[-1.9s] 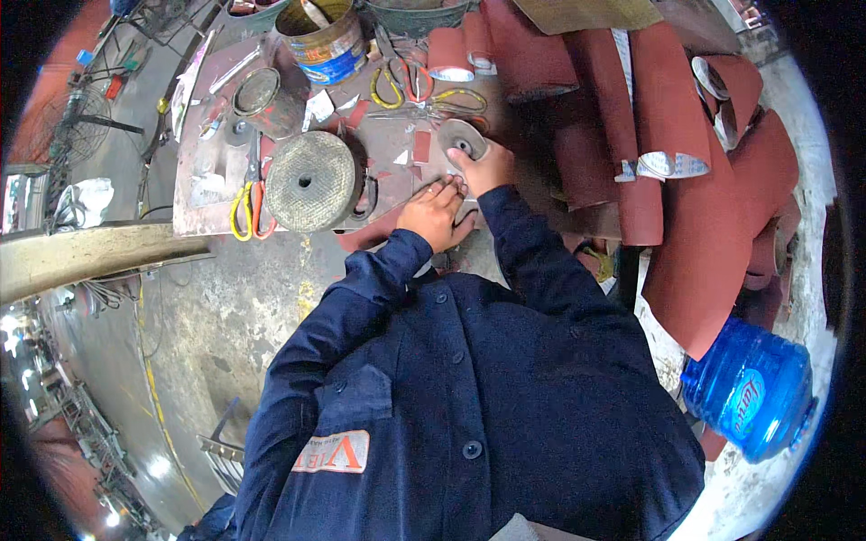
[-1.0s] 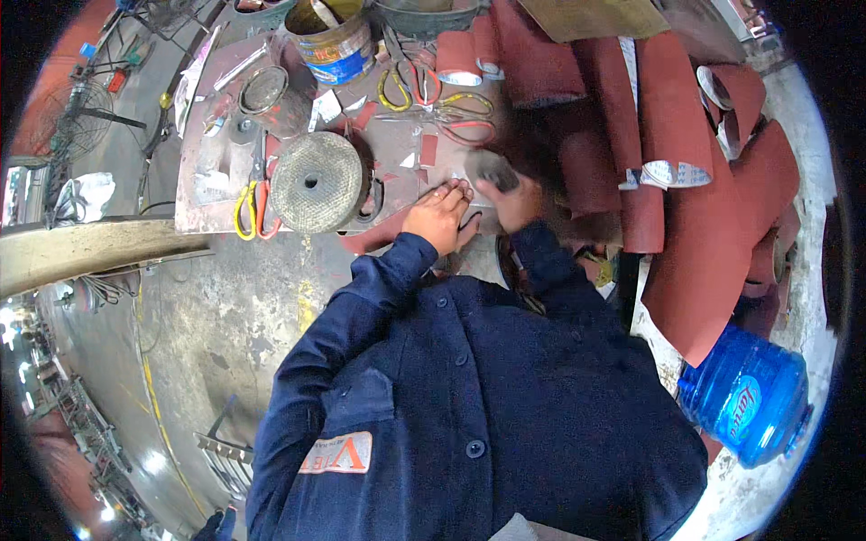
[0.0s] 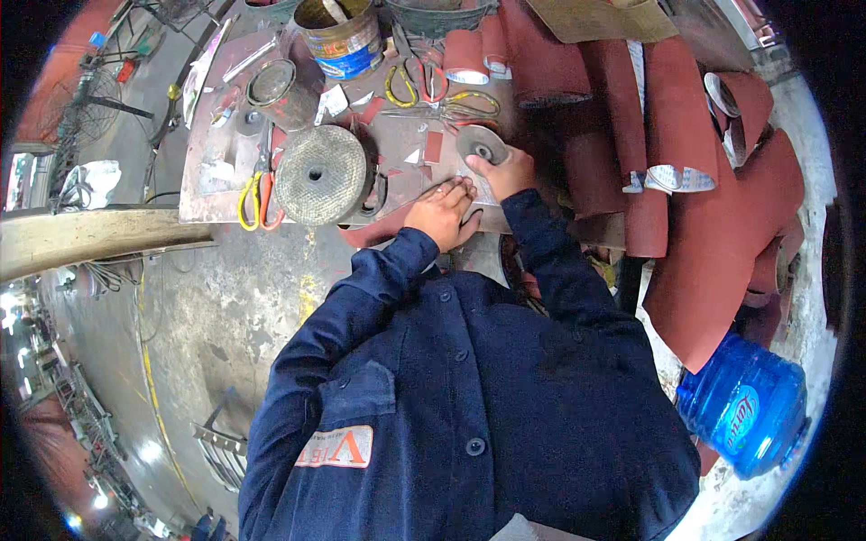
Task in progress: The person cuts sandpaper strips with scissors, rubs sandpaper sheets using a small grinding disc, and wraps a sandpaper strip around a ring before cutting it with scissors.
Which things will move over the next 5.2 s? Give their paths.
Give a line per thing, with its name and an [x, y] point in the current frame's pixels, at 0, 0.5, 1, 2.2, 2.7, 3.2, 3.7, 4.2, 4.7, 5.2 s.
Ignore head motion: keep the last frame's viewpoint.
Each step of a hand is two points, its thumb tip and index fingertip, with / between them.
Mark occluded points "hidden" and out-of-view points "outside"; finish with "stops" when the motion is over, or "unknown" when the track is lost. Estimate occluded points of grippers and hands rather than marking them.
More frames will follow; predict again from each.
small grey grinding disc: [480, 149] [490, 169] [499, 184] [497, 174] [480, 147] [478, 151] [497, 183] [511, 139] [514, 182] [493, 174]
left hand: [476, 215]/[472, 188] [476, 214]/[471, 188] [478, 215]/[474, 193] [477, 210]/[472, 188] [476, 212]/[472, 188] [476, 210]/[472, 189] [474, 209]/[469, 189] [458, 207]/[465, 193] [470, 212]/[471, 185] [477, 218]/[475, 189]
right hand: [471, 159]/[486, 151] [476, 180]/[492, 170] [484, 186]/[493, 169] [482, 185]/[495, 172] [468, 159]/[486, 149] [470, 164]/[482, 151] [486, 193]/[495, 177] [505, 150]/[500, 148] [513, 190]/[531, 180] [482, 179]/[498, 169]

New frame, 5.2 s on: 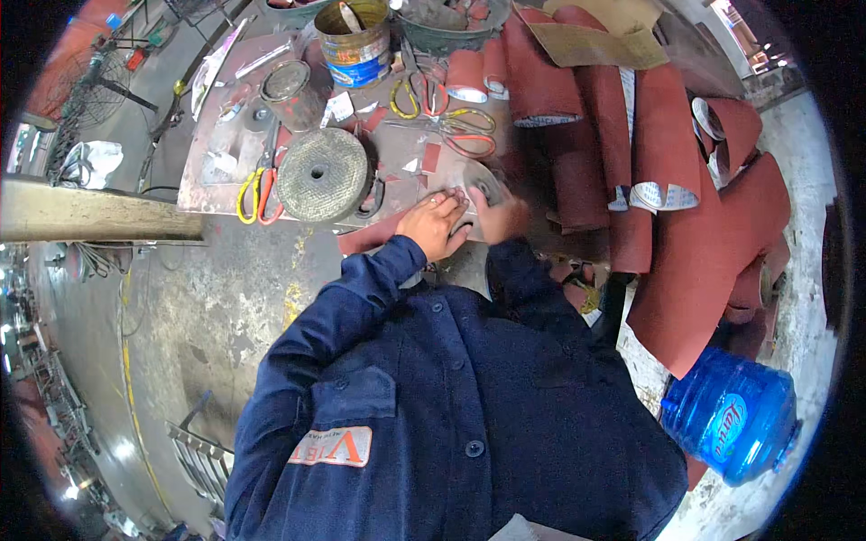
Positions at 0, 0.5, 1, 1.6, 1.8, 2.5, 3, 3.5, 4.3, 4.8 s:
small grey grinding disc: [483, 187] [470, 165] [471, 166] [488, 190] [467, 162] [470, 165] [476, 173] [486, 195] [482, 182] [472, 167]
right hand: [473, 190]/[488, 182] [462, 173]/[477, 165] [461, 177]/[478, 170] [474, 195]/[491, 188] [455, 172]/[470, 165] [459, 173]/[474, 164] [466, 185]/[480, 178] [474, 206]/[485, 192] [472, 194]/[483, 185] [464, 180]/[477, 170]

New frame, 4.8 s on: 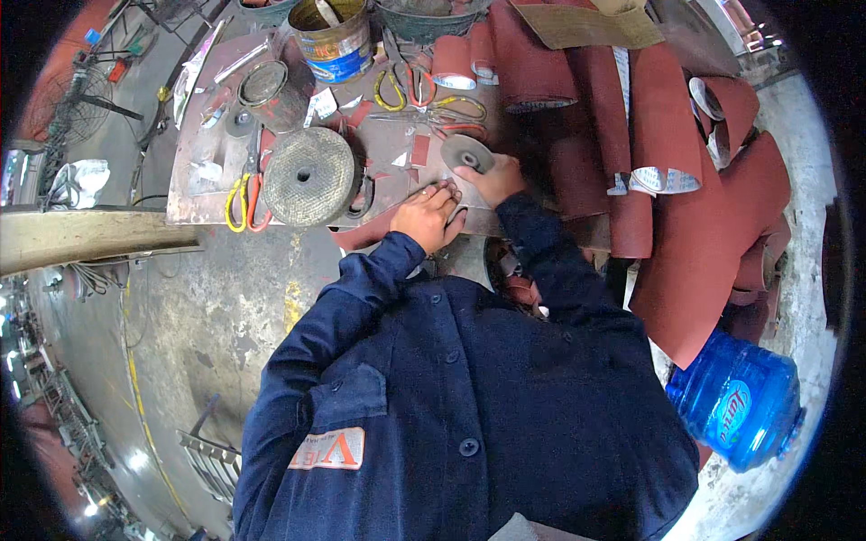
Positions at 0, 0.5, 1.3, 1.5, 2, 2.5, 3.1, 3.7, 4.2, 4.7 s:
small grey grinding disc: [467, 157] [484, 182] [479, 183] [462, 161] [482, 189] [469, 168] [460, 146] [469, 156] [484, 187] [469, 162]
right hand: [458, 170]/[472, 159] [470, 192]/[478, 177] [468, 197]/[477, 182] [456, 177]/[465, 163] [470, 202]/[479, 185] [465, 183]/[473, 167] [455, 158]/[468, 151] [456, 167]/[474, 157] [470, 192]/[483, 184] [456, 173]/[475, 167]

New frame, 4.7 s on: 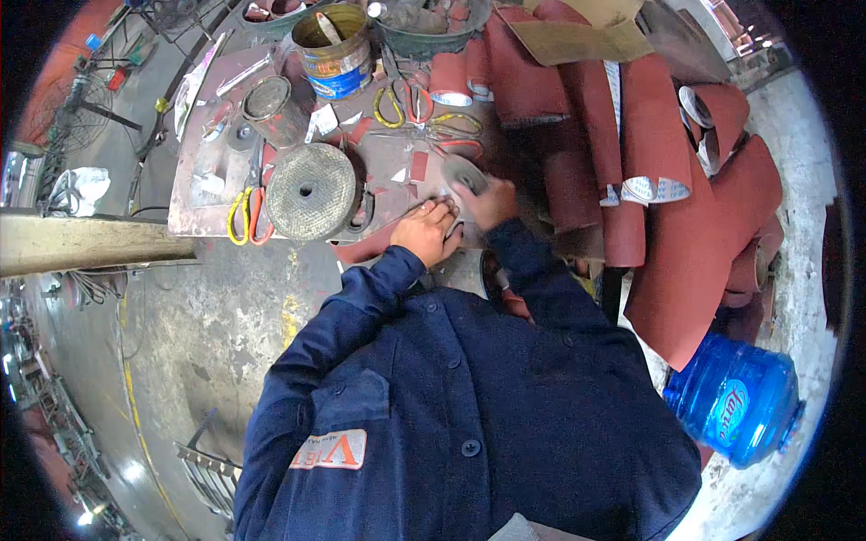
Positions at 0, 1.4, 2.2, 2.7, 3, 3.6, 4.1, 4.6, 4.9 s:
small grey grinding disc: [464, 177] [467, 184] [470, 190] [477, 193] [476, 200] [473, 175] [490, 178] stops
red sandpaper strip: [364, 248] [362, 249] [361, 250] [365, 246] [361, 248] [367, 250] [451, 274] [424, 255] [428, 257]
large woven polishing wheel: [311, 191] [311, 191] [311, 191] [311, 191] [311, 191] [311, 191] [311, 191] [309, 186] [298, 220]
left hand: [457, 228]/[455, 210] [456, 228]/[451, 212] [455, 233]/[452, 214] [458, 228]/[455, 211] [455, 229]/[451, 214] [439, 232]/[446, 222] [434, 264]/[442, 259] [350, 207]/[314, 160] [346, 262]/[263, 219]
right hand: [451, 188]/[470, 182] [457, 196]/[479, 193] [457, 199]/[476, 194] [463, 206]/[477, 199] [469, 211]/[481, 199] [471, 183]/[468, 175] [449, 236]/[435, 251] [441, 255]/[423, 254] [446, 270]/[427, 257]

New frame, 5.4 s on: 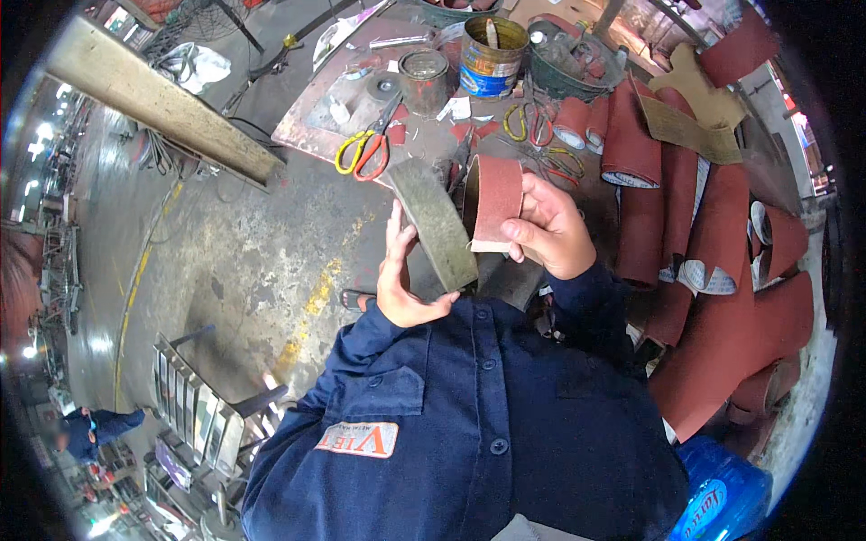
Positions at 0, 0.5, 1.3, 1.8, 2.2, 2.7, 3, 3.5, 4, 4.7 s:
red sandpaper strip: [495, 200] [455, 206] [432, 228] [384, 247] [340, 257] [291, 244] [192, 150] [241, 109] [288, 114] [322, 145]
large woven polishing wheel: [433, 223] [452, 261] [437, 275] [362, 288] [293, 284] [238, 280] [209, 183] [260, 136] [293, 130] [325, 157]
left hand: [458, 296]/[408, 218] [430, 257]/[420, 215] [411, 266]/[401, 228] [349, 306]/[341, 227] [301, 343]/[274, 248] [258, 338]/[212, 242] [184, 187]/[160, 160] [257, 137]/[218, 110] [318, 148]/[267, 120] [380, 198]/[293, 147]
right hand: [505, 220]/[495, 194] [461, 234]/[461, 215] [440, 260]/[447, 228] [404, 181]/[388, 162] [339, 185]/[321, 181] [313, 237]/[302, 222] [322, 273]/[315, 269] [331, 224]/[317, 229] [336, 174]/[331, 181] [357, 174]/[382, 196]

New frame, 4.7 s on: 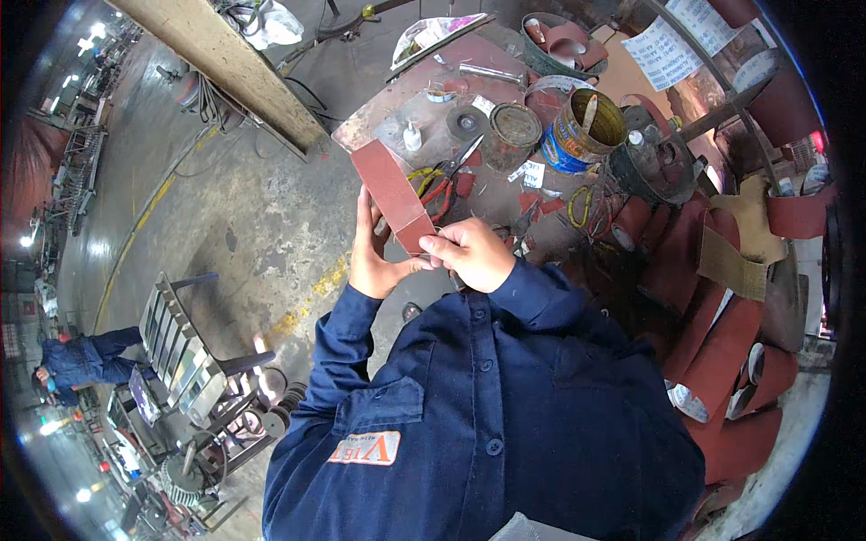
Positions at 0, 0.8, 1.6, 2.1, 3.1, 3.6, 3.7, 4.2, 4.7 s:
red sandpaper strip: [392, 193] [350, 256] [405, 197] [397, 205] [400, 196] [425, 175] [427, 173] [422, 175] [420, 176]
large woven polishing wheel: [392, 207] [363, 244] [422, 201] [418, 207] [414, 210] [428, 200] stops
scissors with one yellow and one orange handle: [441, 180] [441, 180] [470, 196] [534, 219] [559, 227] stops
left hand: [437, 270]/[361, 182] [380, 278]/[349, 241] [396, 184]/[408, 171] [391, 193]/[408, 183] [390, 189]/[407, 183] [424, 193]/[412, 183] [423, 189]/[411, 180] [419, 193]/[411, 178] [424, 203]/[417, 176]
right hand: [422, 240]/[438, 263] [486, 190]/[487, 173] [463, 224]/[479, 203] [542, 242]/[547, 223] [458, 167]/[448, 153] [450, 183]/[445, 154] [451, 183]/[450, 153] [451, 190]/[441, 164] [442, 211]/[439, 167]

